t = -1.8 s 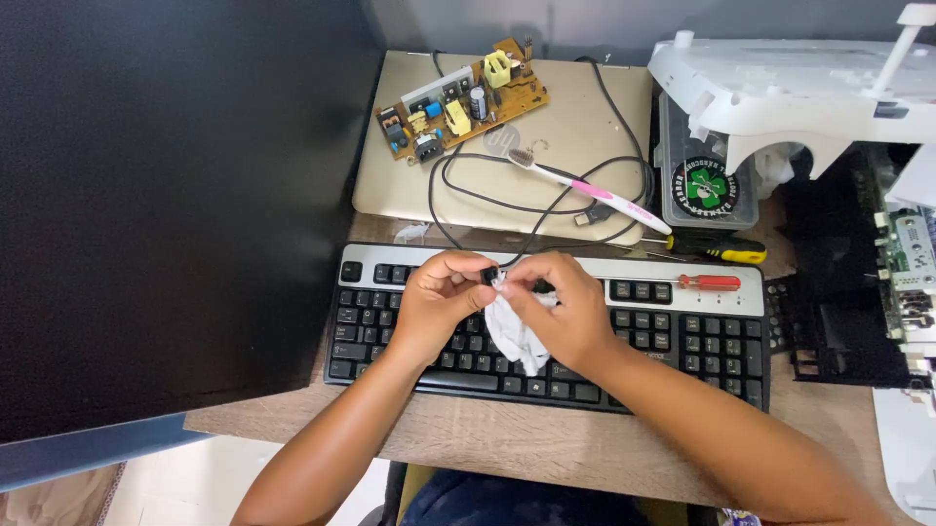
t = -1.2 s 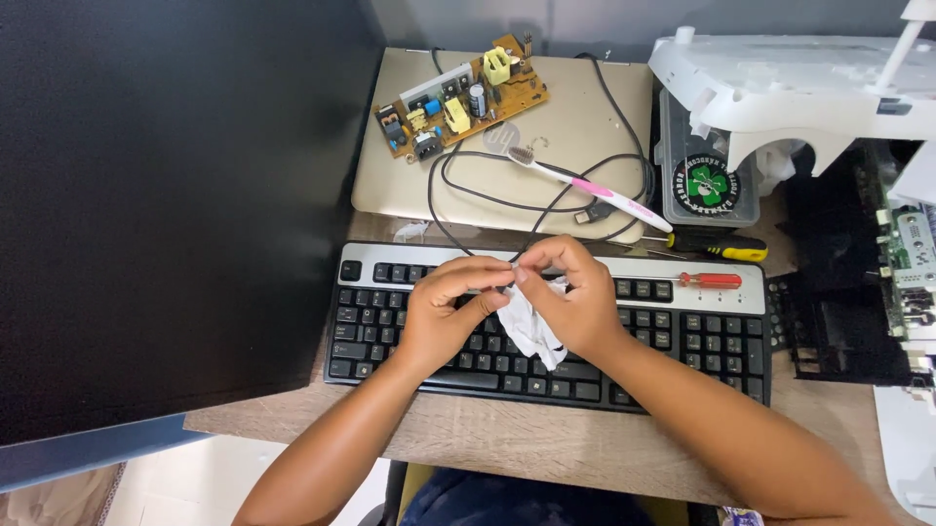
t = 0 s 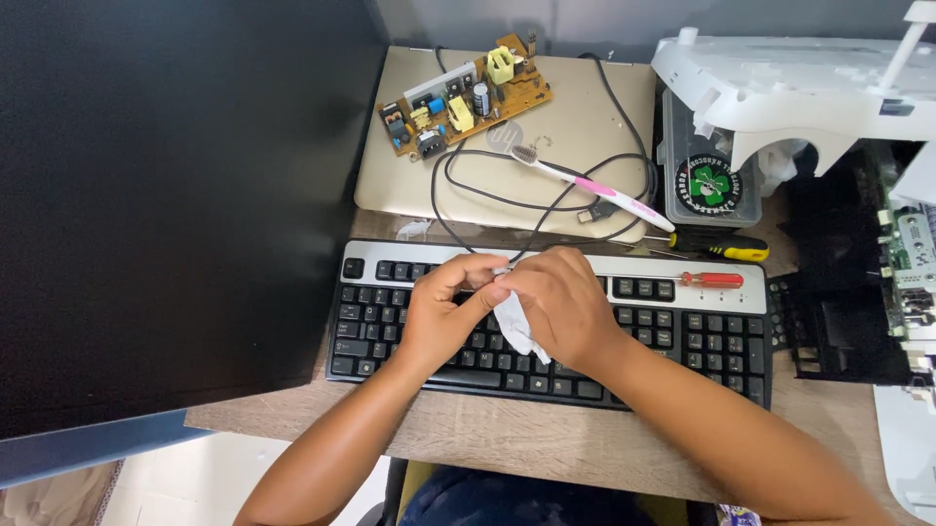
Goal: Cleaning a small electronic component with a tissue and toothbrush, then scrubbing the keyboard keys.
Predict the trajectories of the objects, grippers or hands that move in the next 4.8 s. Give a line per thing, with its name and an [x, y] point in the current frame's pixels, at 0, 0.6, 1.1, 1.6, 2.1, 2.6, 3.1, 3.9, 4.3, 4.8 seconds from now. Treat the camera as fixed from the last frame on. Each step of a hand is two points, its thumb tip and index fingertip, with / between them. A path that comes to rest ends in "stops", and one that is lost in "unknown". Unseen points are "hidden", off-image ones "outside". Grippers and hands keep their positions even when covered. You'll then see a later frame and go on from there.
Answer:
crumpled white tissue: [516, 321] [517, 319] [523, 322] [517, 323] [519, 302] [516, 304] [519, 307] [519, 306] [520, 300] [517, 295]
left hand: [506, 289]/[502, 260] [510, 291]/[504, 260] [516, 291]/[514, 271] [516, 292]/[506, 266] [503, 287]/[488, 246] [488, 270]/[493, 254] [504, 287]/[497, 255] [498, 284]/[500, 254] [504, 284]/[504, 250] [488, 280]/[475, 250]
right hand: [523, 283]/[498, 280] [522, 277]/[509, 275] [526, 279]/[510, 280] [513, 282]/[502, 281] [512, 274]/[512, 245] [508, 278]/[501, 267] [513, 272]/[507, 263] [514, 270]/[508, 262] [519, 275]/[508, 269] [534, 267]/[518, 255]

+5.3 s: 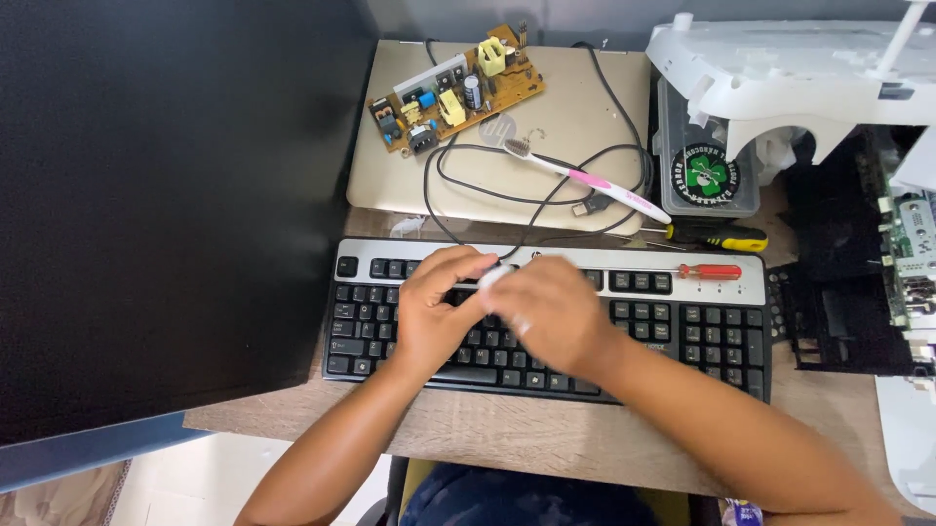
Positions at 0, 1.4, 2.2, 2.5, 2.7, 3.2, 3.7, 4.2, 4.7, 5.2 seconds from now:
crumpled white tissue: [500, 283] [528, 286] [513, 311] stops
left hand: [498, 286]/[489, 257] [495, 280]/[491, 252] [495, 282]/[488, 247] [496, 281]/[495, 246] [489, 272]/[491, 245] [486, 268]/[487, 247] stops
right hand: [501, 299]/[479, 298] [528, 242]/[516, 226] [509, 264]/[499, 268] [508, 262]/[501, 255] [505, 262]/[498, 251] [502, 265]/[499, 252] [501, 274]/[492, 266] [501, 271]/[492, 264] [507, 270]/[499, 262] [508, 271]/[501, 263]

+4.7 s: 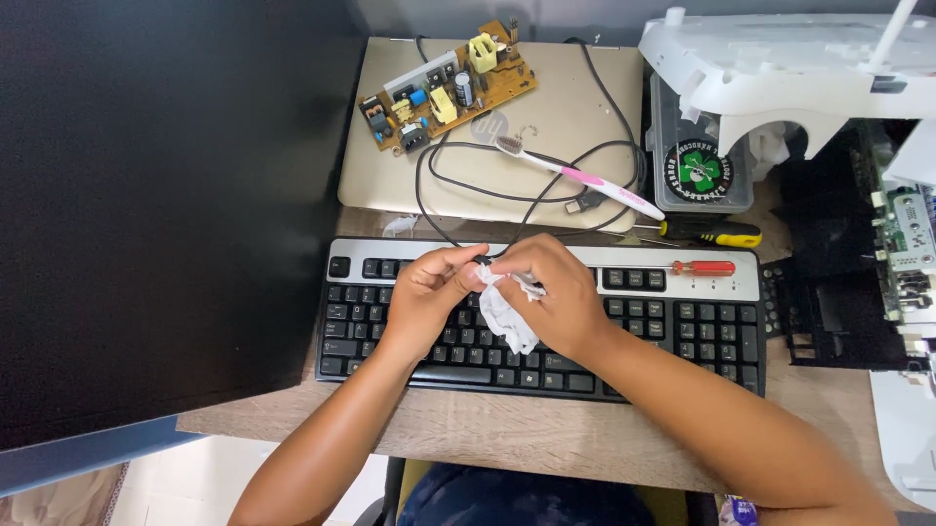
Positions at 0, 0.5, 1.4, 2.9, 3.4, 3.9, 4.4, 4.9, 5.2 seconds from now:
small black keycap: [481, 260] [482, 260] [483, 261] [482, 261] [483, 265] [488, 265] [462, 249] [478, 258] [487, 263]
left hand: [479, 269]/[481, 246] [477, 268]/[482, 247] [476, 267]/[481, 246] [477, 268]/[483, 248] [483, 272]/[481, 241] [487, 278]/[487, 258] [456, 250]/[459, 239] [482, 269]/[477, 249] [486, 273]/[485, 256]
right hand: [501, 271]/[492, 264] [502, 273]/[495, 264] [496, 276]/[491, 268] [497, 274]/[489, 267] [497, 263]/[493, 243] [490, 278]/[497, 268] [507, 252]/[516, 238] [498, 264]/[488, 246] [499, 272]/[502, 260]

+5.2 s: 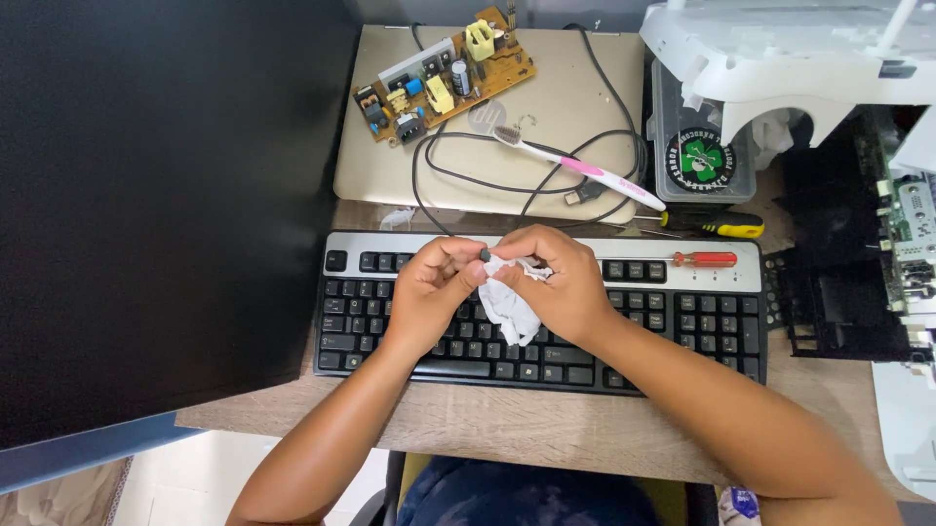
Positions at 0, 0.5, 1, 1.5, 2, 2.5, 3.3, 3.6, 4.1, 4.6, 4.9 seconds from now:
small black keycap: [484, 254] [477, 249] [481, 256] [486, 264] hidden hidden [491, 268] [481, 260] [479, 260] [465, 247] [466, 246]
crumpled white tissue: [507, 301] [507, 295] [506, 303] [516, 300] [517, 303] [518, 303] [513, 293] [504, 303] [505, 295] [629, 94] [577, 115]
left hand: [482, 265]/[481, 247] [475, 261]/[474, 241] [488, 273]/[484, 249] [489, 274]/[486, 248] [491, 268]/[485, 247] [486, 274]/[482, 253] [489, 271]/[485, 251] [478, 265]/[471, 246] [476, 264]/[474, 250] [460, 255]/[462, 233] [461, 252]/[464, 231]
right hand: [496, 264]/[499, 252] [501, 260]/[489, 250] [495, 264]/[483, 253] [500, 256]/[499, 242] [493, 263]/[493, 245] [492, 268]/[501, 252] [499, 257]/[498, 241] [493, 268]/[494, 249] [492, 264]/[501, 256] [627, 169]/[631, 126] [596, 222]/[599, 209]

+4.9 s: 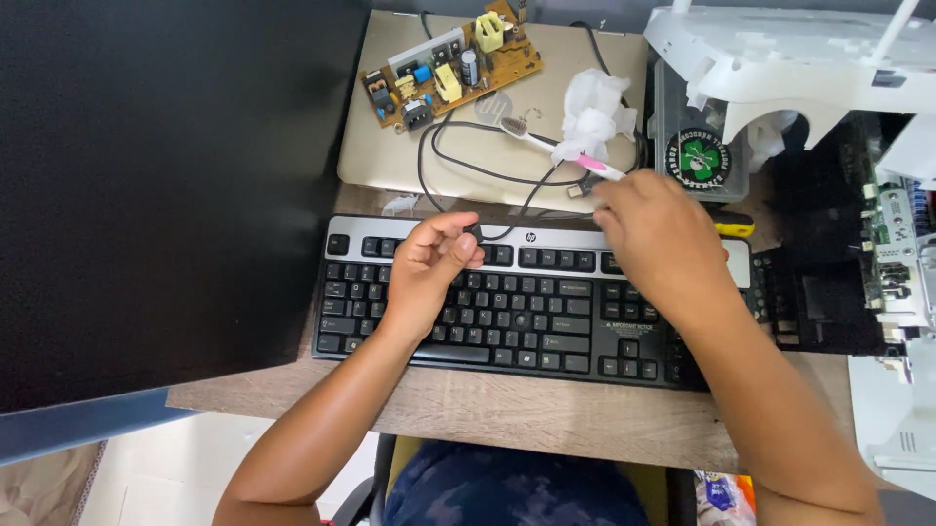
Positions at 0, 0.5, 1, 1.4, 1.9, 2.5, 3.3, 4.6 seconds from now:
small black keycap: [472, 232] [476, 236] [476, 237] [479, 238] [477, 238] [480, 236] [485, 241] [489, 242]
crumpled white tissue: [594, 113] [594, 113] [554, 123] [541, 135] stops
pink and white toothbrush: [589, 164] [640, 139] [627, 151] [735, 177] [623, 296] [596, 355] [593, 355] [609, 360]
left hand: [467, 238]/[470, 218] [473, 242]/[476, 220] [475, 246]/[477, 224] [477, 248]/[480, 227] [475, 247]/[478, 226] [478, 246]/[480, 226] [486, 251]/[487, 232] [488, 250]/[490, 231]
right hand: [600, 213]/[603, 201] [620, 184]/[622, 156] [648, 206]/[641, 147] [786, 247]/[767, 194] [654, 333]/[638, 293] [632, 388]/[599, 345] [642, 406]/[605, 354] [650, 403]/[617, 355]

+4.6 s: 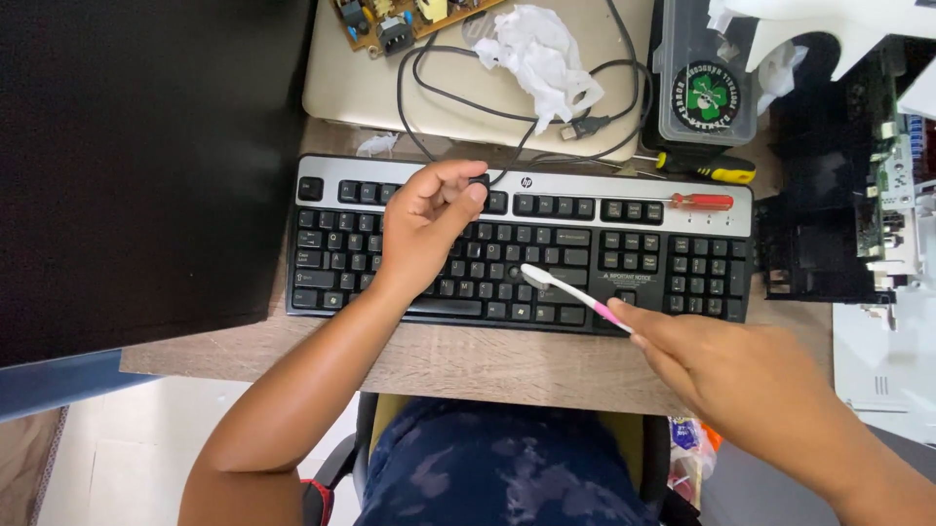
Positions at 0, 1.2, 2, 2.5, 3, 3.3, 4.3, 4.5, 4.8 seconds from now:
pink and white toothbrush: [603, 310] [596, 290] [593, 300] [591, 305] stops
right hand: [645, 352]/[611, 304] [659, 323]/[610, 286] [638, 332]/[602, 296] [640, 341]/[603, 301] [634, 338]/[595, 300] [635, 346]/[597, 301] [635, 343]/[607, 299] [636, 360]/[602, 309] [634, 353]/[601, 306]

